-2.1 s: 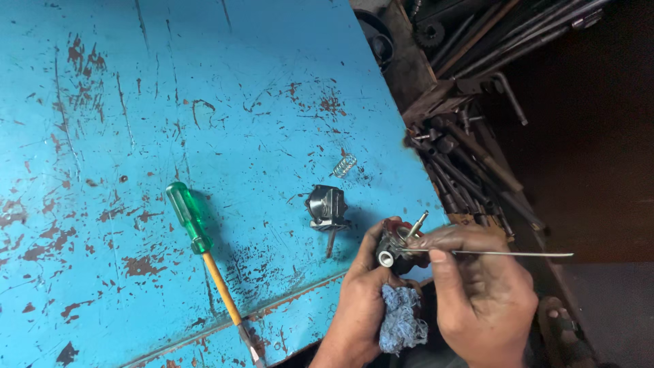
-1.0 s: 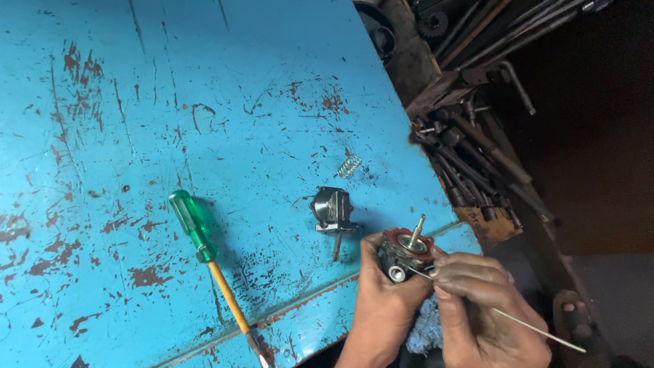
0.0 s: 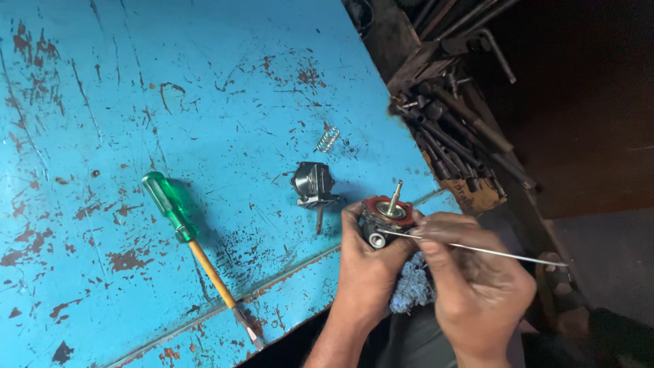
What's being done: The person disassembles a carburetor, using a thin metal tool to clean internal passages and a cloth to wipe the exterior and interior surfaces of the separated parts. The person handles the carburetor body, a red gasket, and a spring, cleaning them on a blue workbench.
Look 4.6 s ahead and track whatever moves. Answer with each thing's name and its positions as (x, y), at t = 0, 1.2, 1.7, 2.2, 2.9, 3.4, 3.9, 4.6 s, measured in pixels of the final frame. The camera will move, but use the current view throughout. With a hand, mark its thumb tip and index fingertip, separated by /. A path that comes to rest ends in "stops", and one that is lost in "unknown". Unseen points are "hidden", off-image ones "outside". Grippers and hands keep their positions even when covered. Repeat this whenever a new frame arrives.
thin metal needle tool: (472, 247) (485, 299) (476, 286) (473, 279) (513, 254) (453, 242) (464, 234) hidden
blue cloth rag: (412, 284) (411, 288) (413, 293) (414, 295) (414, 289) (406, 294) (388, 294) hidden
left hand: (416, 236)/(383, 206) (418, 236)/(385, 210) (417, 244)/(387, 213) (418, 243)/(390, 212) (423, 238)/(389, 212) (411, 238)/(383, 213) (400, 243)/(380, 217) (409, 221)/(412, 203)
right hand: (425, 242)/(430, 228) (442, 270)/(448, 266) (424, 255)/(436, 254) (424, 253)/(436, 247) (480, 248)/(491, 237) (417, 259)/(417, 253) (435, 241)/(440, 240) (513, 280)/(511, 280)

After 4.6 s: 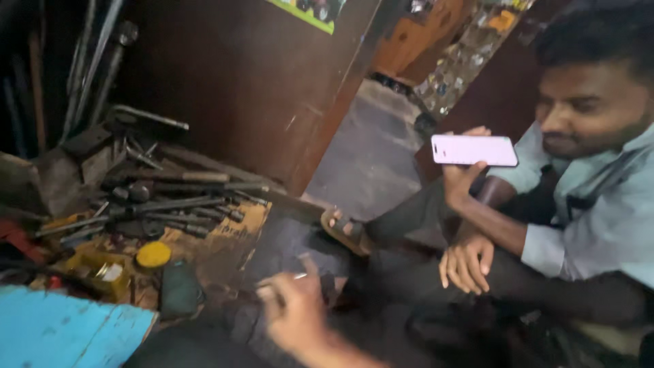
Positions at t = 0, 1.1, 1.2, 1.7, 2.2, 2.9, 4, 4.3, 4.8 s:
thin metal needle tool: hidden (218, 255) (74, 318) outside outside outside (159, 325) (138, 354) outside
left hand: (147, 338)/(126, 325) (163, 267)/(179, 275) (56, 323)/(94, 299) outside outside outside outside outside outside
right hand: (261, 286)/(260, 287) (275, 219)/(279, 210) (133, 283)/(146, 271) outside outside outside (156, 345)/(156, 349) (212, 324)/(193, 307) outside

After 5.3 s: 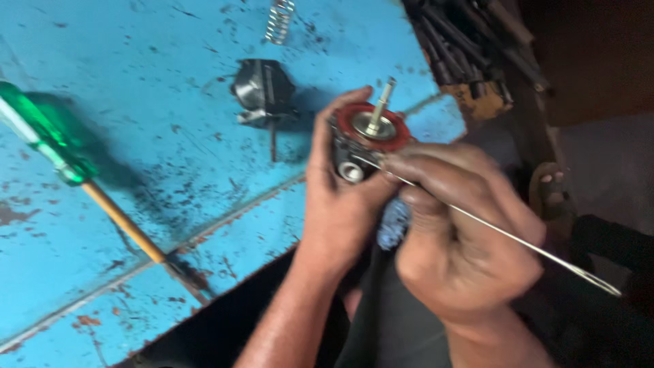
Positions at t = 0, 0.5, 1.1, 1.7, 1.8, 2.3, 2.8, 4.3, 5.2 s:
carburetor body with red gasket: (366, 143) (325, 142) (328, 135) (346, 135) (342, 135) (357, 135) (373, 118) (380, 129) (373, 126)
thin metal needle tool: (480, 221) (437, 226) (455, 187) (489, 197) (477, 189) (497, 133) (521, 132) (550, 148) (532, 171)
blue cloth rag: (392, 223) hidden hidden hidden (380, 229) (391, 220) (393, 207) (398, 198) (400, 188)
left hand: (407, 166)/(365, 95) (365, 148)/(329, 112) (374, 141)/(333, 85) (391, 142)/(344, 96) (386, 143)/(345, 99) (402, 142)/(339, 79) (400, 138)/(363, 92) (433, 147)/(361, 108) (422, 143)/(351, 105)
right hand: (416, 171)/(408, 159) (381, 196)/(403, 185) (391, 162)/(406, 152) (411, 160)/(428, 147) (403, 159)/(420, 145) (439, 119)/(454, 113) (463, 110)/(482, 99) (480, 107)/(497, 107) (470, 127)/(493, 125)

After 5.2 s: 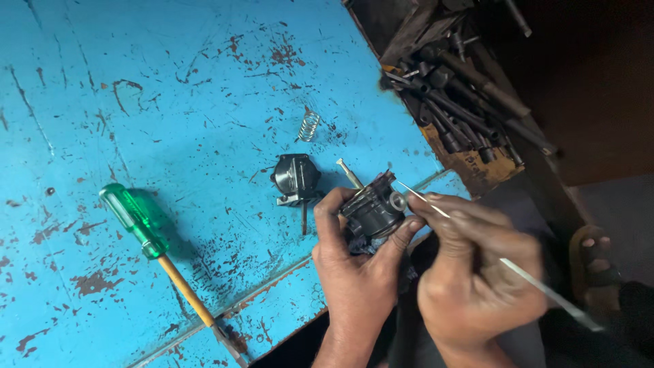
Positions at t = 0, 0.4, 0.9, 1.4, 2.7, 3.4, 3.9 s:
carburetor body with red gasket: (373, 208) (351, 198) (370, 211) (380, 204) (376, 203) stops
thin metal needle tool: (499, 257) (462, 206) (536, 219) (536, 226) (531, 213) (525, 259) (553, 239)
blue cloth rag: (399, 261) (399, 269) (403, 270) stops
left hand: (415, 222)/(355, 191) (394, 210)/(337, 189) (411, 224)/(353, 194) (410, 228)/(366, 189) (404, 230)/(364, 194) stops
right hand: (448, 217)/(465, 217) (426, 232)/(426, 225) (483, 206)/(490, 203) (484, 208)/(490, 209) (493, 206)/(492, 201) (468, 223)/(473, 221) (493, 219)/(498, 214)

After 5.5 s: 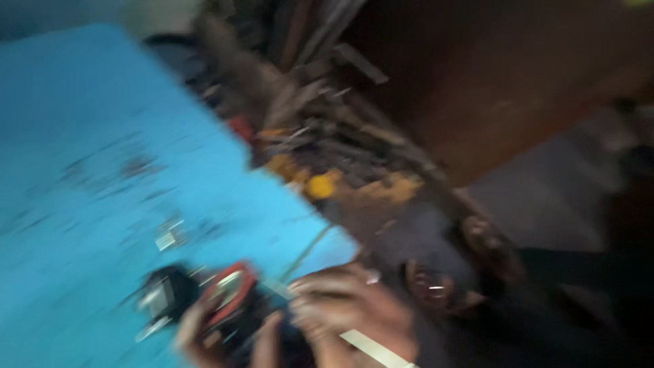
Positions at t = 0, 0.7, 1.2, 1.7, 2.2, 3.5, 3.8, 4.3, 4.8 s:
carburetor body with red gasket: (233, 307) (230, 307) (228, 307) (217, 313) (238, 316) (243, 310) (254, 310) (251, 317) (247, 312)
thin metal needle tool: (345, 332) (378, 338) (327, 308) (318, 334) (360, 282) (352, 295) (342, 303) (322, 325) (352, 262)
blue cloth rag: hidden hidden (281, 366) outside (304, 317) (297, 341) (294, 342) (289, 359) (293, 349)
left hand: (283, 315)/(225, 297) (282, 290)/(231, 266) (265, 318)/(200, 303) (257, 320)/(200, 303) (275, 324)/(214, 306) (275, 333)/(226, 298) (281, 342)/(234, 293) (281, 327)/(236, 297) (274, 322)/(235, 297)
right hand: (296, 310)/(304, 306) (319, 269)/(312, 258) (287, 328)/(277, 294) (288, 346)/(272, 318) (329, 283)/(320, 273) (306, 311)/(306, 289) (303, 308)/(303, 299) (291, 317)/(278, 311) (339, 271)/(333, 243)

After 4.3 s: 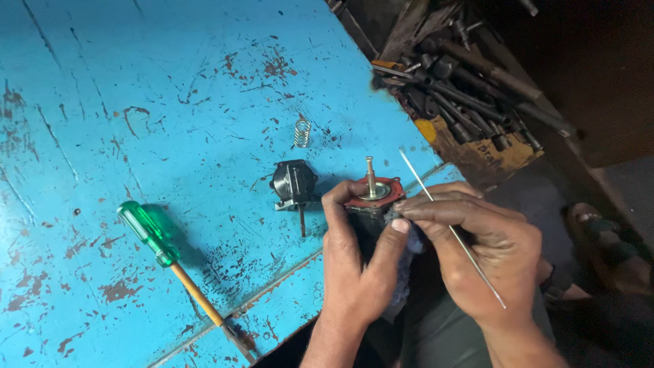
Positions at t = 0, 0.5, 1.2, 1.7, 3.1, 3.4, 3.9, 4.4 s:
carburetor body with red gasket: (374, 206) (370, 202) (370, 204) (355, 204) (357, 207) (343, 198) (322, 194) (210, 198)
thin metal needle tool: (453, 229) (504, 177) (513, 200) (467, 204) (451, 207) (438, 215) (498, 171) hidden
blue cloth rag: (407, 250) (406, 246) (405, 252) (395, 261) (393, 272) (378, 266) (345, 232) (261, 253)
left hand: (403, 223)/(362, 186) (394, 218)/(360, 187) (392, 220)/(358, 188) (377, 212)/(351, 192) (383, 221)/(348, 189) (360, 219)/(334, 190) (330, 207)/(311, 178) (238, 225)/(178, 193)
right hand: (418, 215)/(410, 204) (485, 183)/(487, 153) (455, 196)/(469, 200) (435, 207)/(446, 204) (418, 210)/(432, 208) (413, 211)/(424, 207) (522, 163)/(512, 154) (527, 213)/(497, 161)

